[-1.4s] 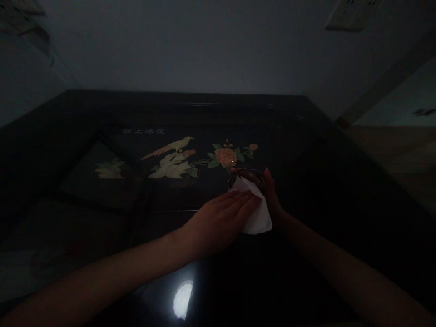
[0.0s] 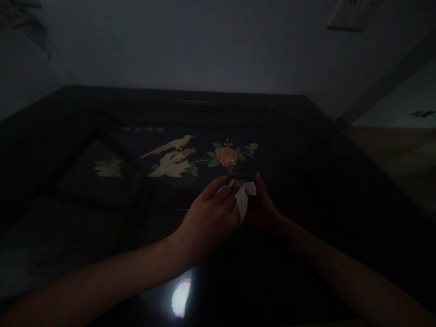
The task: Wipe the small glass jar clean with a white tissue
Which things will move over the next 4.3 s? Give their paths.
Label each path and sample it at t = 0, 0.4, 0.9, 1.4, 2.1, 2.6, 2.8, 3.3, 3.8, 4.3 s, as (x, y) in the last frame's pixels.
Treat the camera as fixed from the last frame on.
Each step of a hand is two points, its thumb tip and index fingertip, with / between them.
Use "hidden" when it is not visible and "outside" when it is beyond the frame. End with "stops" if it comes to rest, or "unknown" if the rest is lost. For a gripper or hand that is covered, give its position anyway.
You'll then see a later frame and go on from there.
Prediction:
white tissue: (241, 197) (242, 198) (243, 206) (239, 196) (242, 202) (243, 203) (244, 205) (244, 199) (244, 204) (245, 203)
left hand: (238, 208)/(245, 197) (238, 211)/(242, 204) (238, 215)/(239, 216) (236, 210)/(246, 196) (236, 221)/(244, 212) (233, 212)/(241, 201) (236, 217)/(243, 216) (246, 224)/(245, 205) (238, 219)/(242, 221) (232, 213)/(241, 205)
right hand: (256, 171)/(226, 184) (251, 173)/(224, 187) (250, 169)/(220, 181) (251, 171)/(224, 180) (250, 170)/(220, 181) stops

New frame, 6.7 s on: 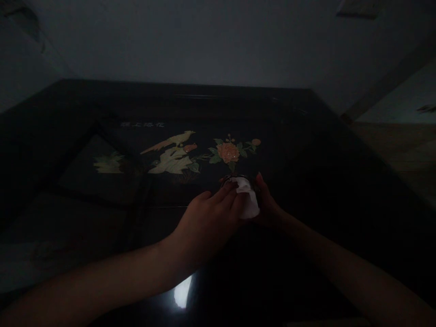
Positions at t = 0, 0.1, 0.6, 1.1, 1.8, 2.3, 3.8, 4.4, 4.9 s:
small glass jar: (240, 190) (239, 192) (242, 192) (239, 192) (242, 190) (239, 191) (240, 188) (237, 189) (258, 173)
white tissue: (247, 197) (246, 199) (250, 203) (248, 200) (249, 199) (246, 197) (247, 195) (247, 193) (215, 157)
left hand: (241, 214)/(239, 200) (238, 214)/(239, 196) (244, 223)/(247, 223) (235, 213)/(239, 199) (246, 221)/(249, 217) (232, 212)/(238, 197) (240, 218)/(244, 216) (236, 216)/(247, 209) (204, 184)/(221, 173)
right hand: (251, 168)/(221, 181) (251, 168)/(220, 179) (254, 173)/(223, 188) (250, 168)/(217, 181) (256, 169)/(225, 183) (249, 167)/(219, 181) (253, 170)/(223, 183) (255, 171)/(224, 181) (282, 159)/(254, 162)

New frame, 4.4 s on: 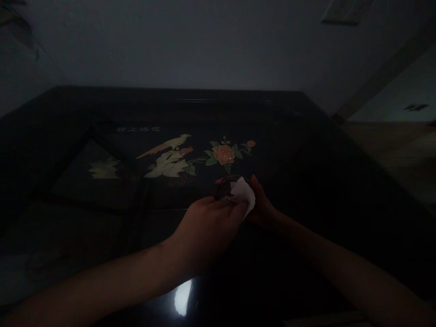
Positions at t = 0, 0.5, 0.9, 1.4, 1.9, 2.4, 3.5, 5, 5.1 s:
small glass jar: (233, 191) (253, 174) (256, 175) (252, 178) (245, 194) (242, 209) (225, 193) (224, 202) (222, 202)
white tissue: (243, 194) (210, 161) (218, 192) (224, 215) (224, 215) (224, 215) (254, 177) (236, 199) (233, 199)
left hand: (233, 217)/(243, 210) (200, 187)/(217, 176) (219, 222)/(237, 207) (230, 181)/(237, 189) (242, 191)/(248, 186) (226, 206)/(239, 183) (212, 194)/(221, 175) (230, 217)/(229, 185) (230, 217)/(229, 184)
right hand: (249, 173)/(220, 184) (275, 160)/(248, 164) (279, 162)/(252, 163) (275, 170)/(250, 161) (269, 211)/(240, 174) (270, 233)/(219, 181) (263, 170)/(262, 168) (237, 205)/(234, 178) (233, 211)/(232, 179)

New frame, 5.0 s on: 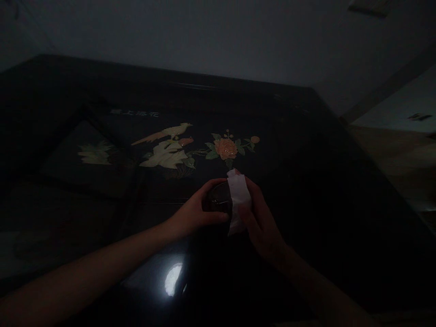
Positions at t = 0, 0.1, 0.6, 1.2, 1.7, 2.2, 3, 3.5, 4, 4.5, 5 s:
small glass jar: (223, 201) (222, 200) (223, 204) (232, 203) (221, 192) (217, 193) (218, 193) (229, 193) (224, 194) (219, 193) (232, 197)
white tissue: (238, 199) (235, 199) (237, 199) (248, 190) (230, 184) (224, 187) (226, 188) (237, 178) (235, 182) (225, 188) (237, 180)
left hand: (230, 218)/(230, 182) (230, 218)/(230, 181) (235, 223)/(235, 186) (229, 219)/(236, 187) (225, 204)/(227, 178) (227, 204)/(228, 178) (227, 203)/(225, 184) (225, 203)/(226, 184) (227, 204)/(228, 184) (227, 206)/(224, 185) (225, 205)/(224, 188)
right hand: (239, 206)/(238, 175) (234, 212)/(235, 177) (235, 215)/(234, 179) (257, 191)/(236, 174) (237, 179)/(221, 170) (224, 202)/(216, 178) (227, 197)/(220, 176) (250, 175)/(233, 169) (243, 181)/(227, 169) (230, 196)/(221, 175) (247, 176)/(231, 171)

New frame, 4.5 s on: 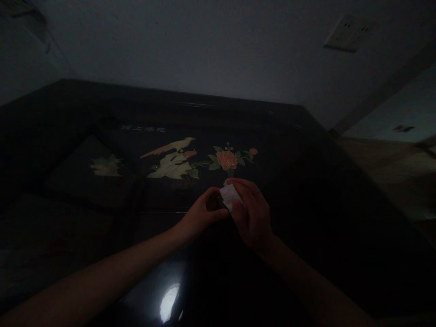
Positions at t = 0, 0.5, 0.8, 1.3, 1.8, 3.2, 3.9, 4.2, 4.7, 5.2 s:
small glass jar: (223, 201) (235, 205) (225, 202) (229, 204) (225, 203) (229, 201) (220, 199) (228, 200) (216, 200) (225, 200)
white tissue: (230, 195) (240, 188) (234, 197) (239, 191) (236, 195) (240, 187) (225, 188) (230, 181) (218, 193) (233, 183)
left hand: (232, 213)/(228, 194) (231, 211)/(227, 197) (230, 208)/(229, 196) (231, 210)/(227, 196) (231, 214)/(227, 196) (231, 213)/(223, 192) (229, 209)/(219, 194) (228, 210)/(219, 195) (226, 205)/(220, 192) (224, 207)/(222, 193)
right hand: (235, 203)/(226, 185) (249, 185)/(234, 181) (237, 201)/(228, 185) (249, 188)/(233, 179) (241, 201)/(228, 184) (246, 182)/(230, 184) (232, 190)/(217, 183) (240, 177)/(226, 184) (226, 198)/(210, 188) (243, 183)/(224, 181)

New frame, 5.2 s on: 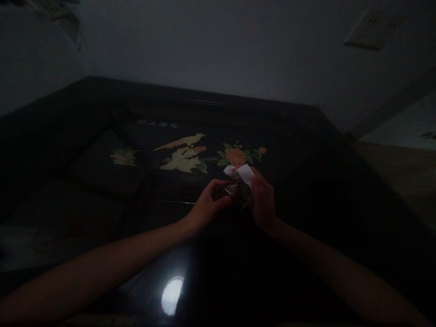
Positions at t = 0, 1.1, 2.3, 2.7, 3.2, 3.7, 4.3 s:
small glass jar: (234, 192) (238, 187) (224, 181) (231, 185) (231, 187) (226, 186) (234, 188)
white tissue: (243, 175) hidden (238, 188) (242, 172) (245, 173) (237, 178) (242, 171)
left hand: (233, 197)/(230, 186) (231, 188)/(228, 178) (232, 185)/(223, 168) (231, 183)/(239, 181) (237, 197)/(239, 180) (236, 192)/(236, 183) (238, 208)/(231, 181)

